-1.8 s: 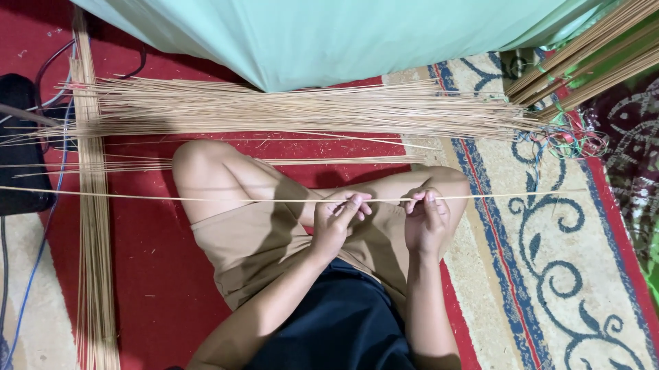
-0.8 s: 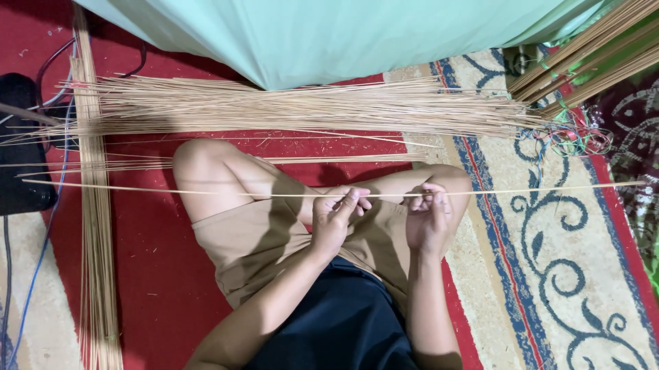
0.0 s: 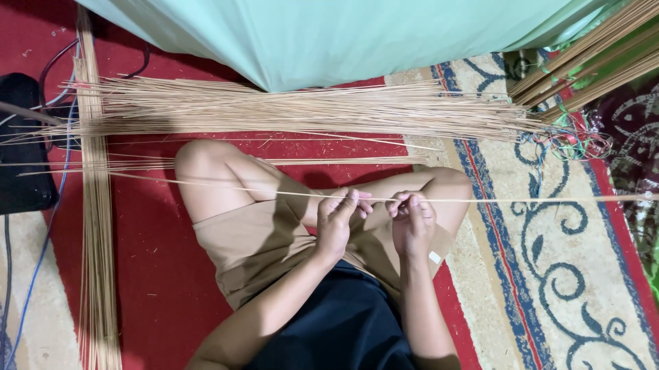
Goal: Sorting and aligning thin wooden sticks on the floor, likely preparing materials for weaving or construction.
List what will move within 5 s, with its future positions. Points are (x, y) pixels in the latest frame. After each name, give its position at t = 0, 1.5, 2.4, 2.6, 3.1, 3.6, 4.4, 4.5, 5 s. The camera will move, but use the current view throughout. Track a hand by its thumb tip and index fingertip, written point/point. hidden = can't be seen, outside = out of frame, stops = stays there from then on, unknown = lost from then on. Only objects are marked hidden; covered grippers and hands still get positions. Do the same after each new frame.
long thin wooden stick: (379, 199) (313, 191) (304, 190) (292, 187) (283, 198) (274, 183) (263, 184) (262, 188) (251, 193)
left hand: (356, 189)/(371, 194) (332, 184)/(350, 191) (340, 187)/(353, 192) (331, 180)/(342, 183) (363, 193)/(372, 195) (339, 184)/(348, 186) (345, 192)/(354, 196) stops
right hand: (415, 197)/(400, 197) (418, 195)/(403, 196) (404, 198)/(391, 191) (441, 193)/(425, 187) (415, 198)/(397, 195) (434, 199)/(416, 198) (423, 196)/(405, 201) (420, 197)/(404, 201) (416, 197)/(400, 195)

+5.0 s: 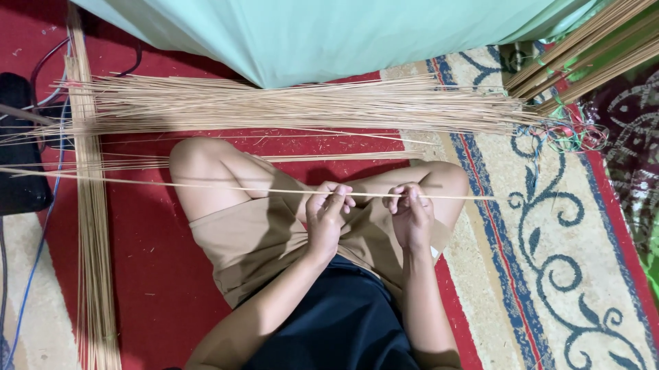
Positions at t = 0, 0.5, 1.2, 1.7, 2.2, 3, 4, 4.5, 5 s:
long thin wooden stick: (247, 189) (245, 185) (249, 198) (277, 187) (288, 198) (308, 195) (322, 191) (348, 188) (358, 189)
left hand: (342, 186)/(351, 189) (330, 181)/(340, 185) (350, 188)/(357, 191) (359, 188)/(367, 190) (360, 193)/(369, 194) (355, 193)/(363, 195) (352, 187)/(361, 188) (334, 181)/(342, 180) (346, 184)/(354, 183)
right hand: (414, 191)/(397, 189) (426, 189)/(409, 189) (445, 190)/(427, 191) (406, 194)/(389, 191) (440, 193)/(427, 195) (431, 196)/(417, 197) (412, 194)/(398, 193) (464, 191)/(449, 190) (412, 193)/(401, 190)

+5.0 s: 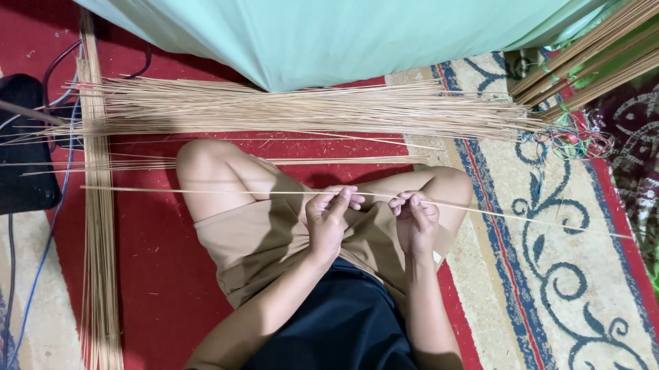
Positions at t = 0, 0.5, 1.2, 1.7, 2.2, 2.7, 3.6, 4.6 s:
long thin wooden stick: (360, 193) (400, 197) (366, 199) (345, 195) (324, 199) (289, 192) (267, 187) (257, 196)
left hand: (349, 187)/(357, 186) (346, 187)/(354, 187) (347, 191)/(354, 194) (338, 188)/(349, 190) (336, 191)/(351, 195) (326, 187)/(339, 191) (342, 189)/(354, 192) (357, 196)/(364, 198)
right hand: (415, 198)/(403, 195) (449, 198)/(439, 197) (420, 198)/(404, 194) (434, 195)/(421, 192) (452, 199)/(435, 197) (431, 199)/(417, 197) (433, 198)/(426, 198) (418, 197)/(404, 197)

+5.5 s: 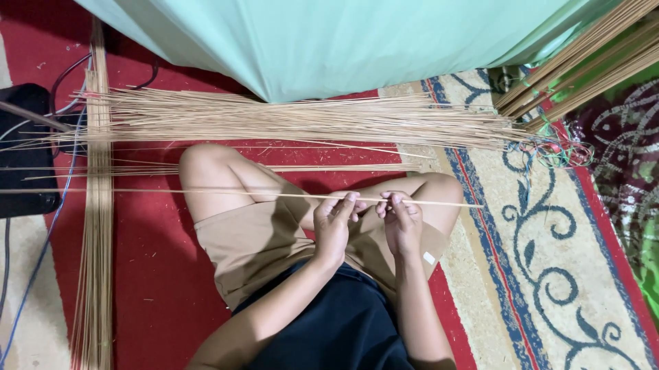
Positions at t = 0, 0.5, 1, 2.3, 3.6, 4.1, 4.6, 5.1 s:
long thin wooden stick: (242, 192) (236, 213) (234, 210) (259, 193) (279, 191) (289, 195) (307, 193) (261, 174)
left hand: (353, 193)/(360, 192) (362, 198)/(371, 199) (355, 196)/(364, 199) (357, 194)/(367, 198) (342, 188)/(349, 190) (346, 190)/(356, 194) (336, 187)/(346, 189) (325, 166)/(334, 170)
right hand: (396, 196)/(384, 194) (414, 199)/(401, 198) (411, 199)/(397, 200) (399, 200)/(383, 202) (446, 195)/(432, 198) (419, 197)/(401, 197) (426, 199)/(409, 197) (435, 173)/(412, 172)

